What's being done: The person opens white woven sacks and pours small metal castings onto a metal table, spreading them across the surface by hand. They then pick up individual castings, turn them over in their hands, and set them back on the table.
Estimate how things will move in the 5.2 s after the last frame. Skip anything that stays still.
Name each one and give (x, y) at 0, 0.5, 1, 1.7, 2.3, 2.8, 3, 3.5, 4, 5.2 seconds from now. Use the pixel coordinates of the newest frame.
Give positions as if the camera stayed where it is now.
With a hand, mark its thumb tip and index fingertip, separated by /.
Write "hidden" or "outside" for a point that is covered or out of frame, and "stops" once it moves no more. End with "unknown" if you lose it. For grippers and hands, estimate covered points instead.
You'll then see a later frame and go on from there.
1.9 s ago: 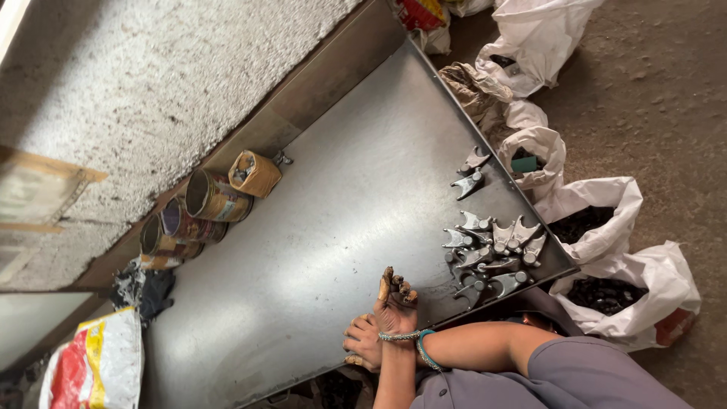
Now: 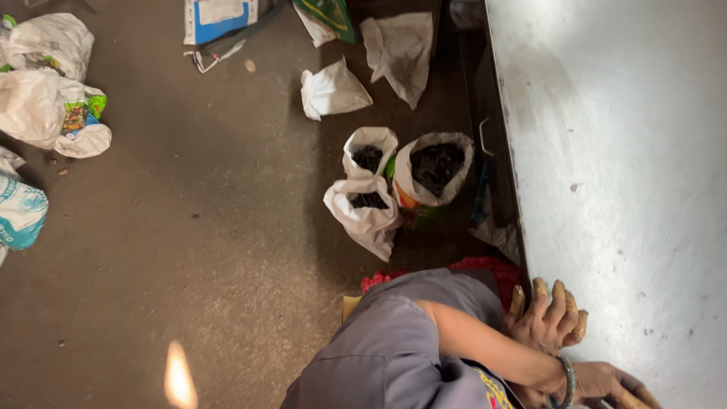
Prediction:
right hand: (520, 288)/(539, 282) (524, 301)/(540, 293) (524, 292)/(545, 284) (522, 291)/(546, 281) (523, 295)/(544, 285) (518, 293)/(541, 287) (512, 293)/(536, 289) (504, 294)/(527, 289) (521, 296)/(542, 289) (535, 314)/(556, 303)

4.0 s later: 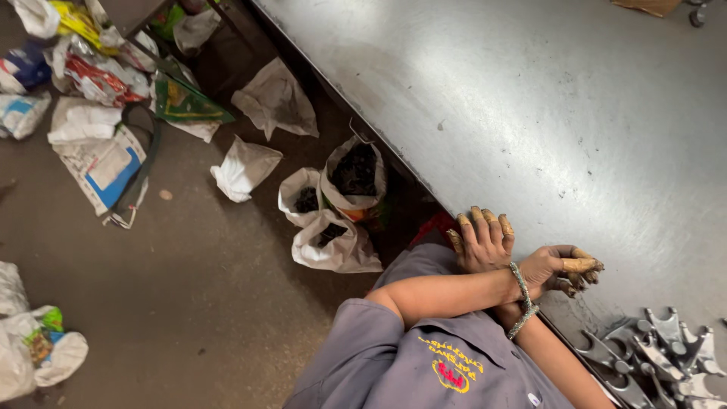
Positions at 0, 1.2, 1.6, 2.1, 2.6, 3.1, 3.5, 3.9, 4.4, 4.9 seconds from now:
left hand: (592, 262)/(599, 267) (640, 264)/(652, 265) (640, 267)/(650, 271) (641, 265)/(652, 269) (651, 270)/(661, 274) (651, 269)/(667, 275) (652, 270)/(666, 276) (652, 272)/(666, 278) (548, 276)/(556, 274) (411, 203)/(404, 203)
right hand: (454, 230)/(464, 214) (474, 236)/(481, 217) (476, 236)/(483, 215) (476, 236)/(482, 215) (478, 237)/(484, 218) (476, 238)/(482, 219) (476, 237)/(483, 219) (476, 237)/(484, 220) (482, 240)/(487, 218) (477, 240)/(482, 221)

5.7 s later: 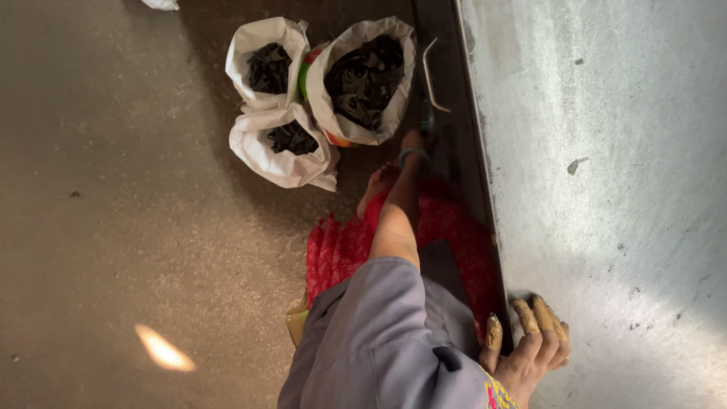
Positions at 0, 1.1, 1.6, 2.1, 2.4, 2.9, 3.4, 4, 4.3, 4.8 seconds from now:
white woven sack: hidden (341, 59) outside outside outside (677, 245) (676, 236) (705, 310) (696, 291) (708, 323)
left hand: (441, 128)/(420, 125) (330, 56)/(287, 48) (565, 66)/(588, 15) (513, 345)/(519, 340) (530, 235)/(523, 235) (509, 103)/(510, 101) (614, 308)/(656, 240) (598, 378)/(666, 334) (598, 381)/(672, 338) (609, 387)/(670, 348)
right hand: (494, 317)/(519, 305) (491, 322)/(514, 308) (506, 353)/(558, 329) outside outside (647, 356)/(703, 384) (638, 366)/(708, 396) outside (674, 406)/outside outside

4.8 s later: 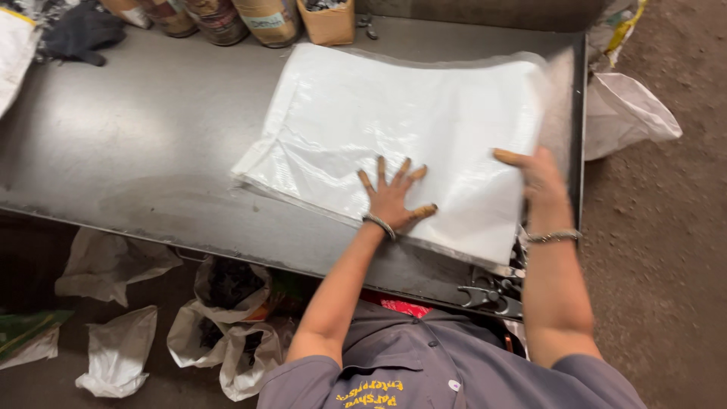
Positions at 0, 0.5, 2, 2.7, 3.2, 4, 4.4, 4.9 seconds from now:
white woven sack: (403, 148) (516, 145) (457, 132) (457, 133) (466, 135) (460, 132) (469, 137) (473, 155)
left hand: (440, 215)/(426, 168) (511, 256)/(515, 185) (441, 207)/(440, 181) (470, 222)/(416, 162) (476, 226)/(436, 173) (476, 223)/(454, 184) (469, 205)/(476, 195) (480, 219)/(487, 210)
right hand: (499, 156)/(506, 142) (612, 193)/(654, 184) (486, 183)/(470, 162) (495, 200)/(462, 205) (514, 187)/(484, 213) (540, 177)/(513, 201) (531, 192)/(506, 194) (519, 207)/(508, 203)

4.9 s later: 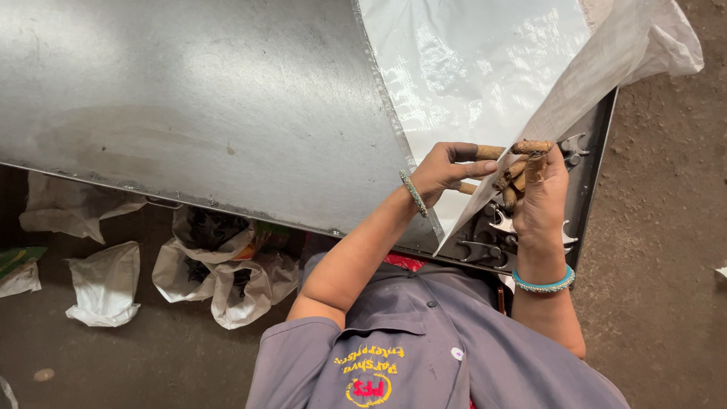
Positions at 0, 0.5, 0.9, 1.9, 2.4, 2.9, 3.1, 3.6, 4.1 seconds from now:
white woven sack: (494, 91) (490, 96) (485, 95) (477, 99) (471, 99) (455, 92) (449, 79) (491, 36) (443, 49)
left hand: (493, 168)/(499, 157) (500, 180)/(505, 164) (501, 180)/(506, 166) (507, 173)/(513, 163) (506, 178)/(507, 168) (494, 168)/(492, 158) (493, 168)/(496, 158) (486, 57)/(502, 45) (416, 152)/(444, 132)
right hand: (541, 159)/(526, 151) (517, 158)/(531, 154) (524, 160)/(537, 155) (537, 166)/(542, 159) (528, 167)/(539, 158) (518, 182)/(526, 171) (529, 183)/(531, 178) (480, 199)/(479, 190) (463, 218)/(464, 210)

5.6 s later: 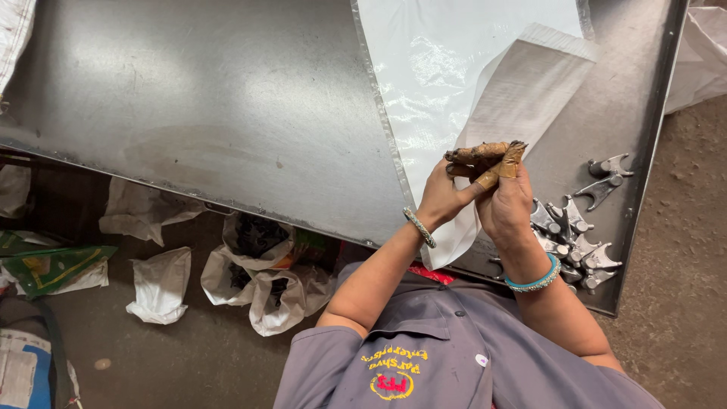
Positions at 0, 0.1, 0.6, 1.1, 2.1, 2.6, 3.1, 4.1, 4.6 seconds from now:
white woven sack: (471, 97) (472, 96) (469, 102) (509, 93) (479, 111) (451, 140) (504, 108) (510, 126) (559, 97)
left hand: (491, 182)/(479, 162) (491, 180)/(479, 162) (484, 174)/(482, 156) (509, 185)/(498, 165) (459, 151)/(448, 169) (463, 126)/(446, 165) (546, 251)/(487, 147) (351, 110)/(357, 87) (430, 195)/(451, 182)
right hand: (513, 155)/(487, 152) (511, 159)/(489, 152) (508, 174)/(542, 158) (557, 154)/(581, 139) (582, 157)/(550, 170) (565, 179)/(612, 144) (641, 119)/(663, 103) (509, 223)/(495, 210) outside/(708, 128)

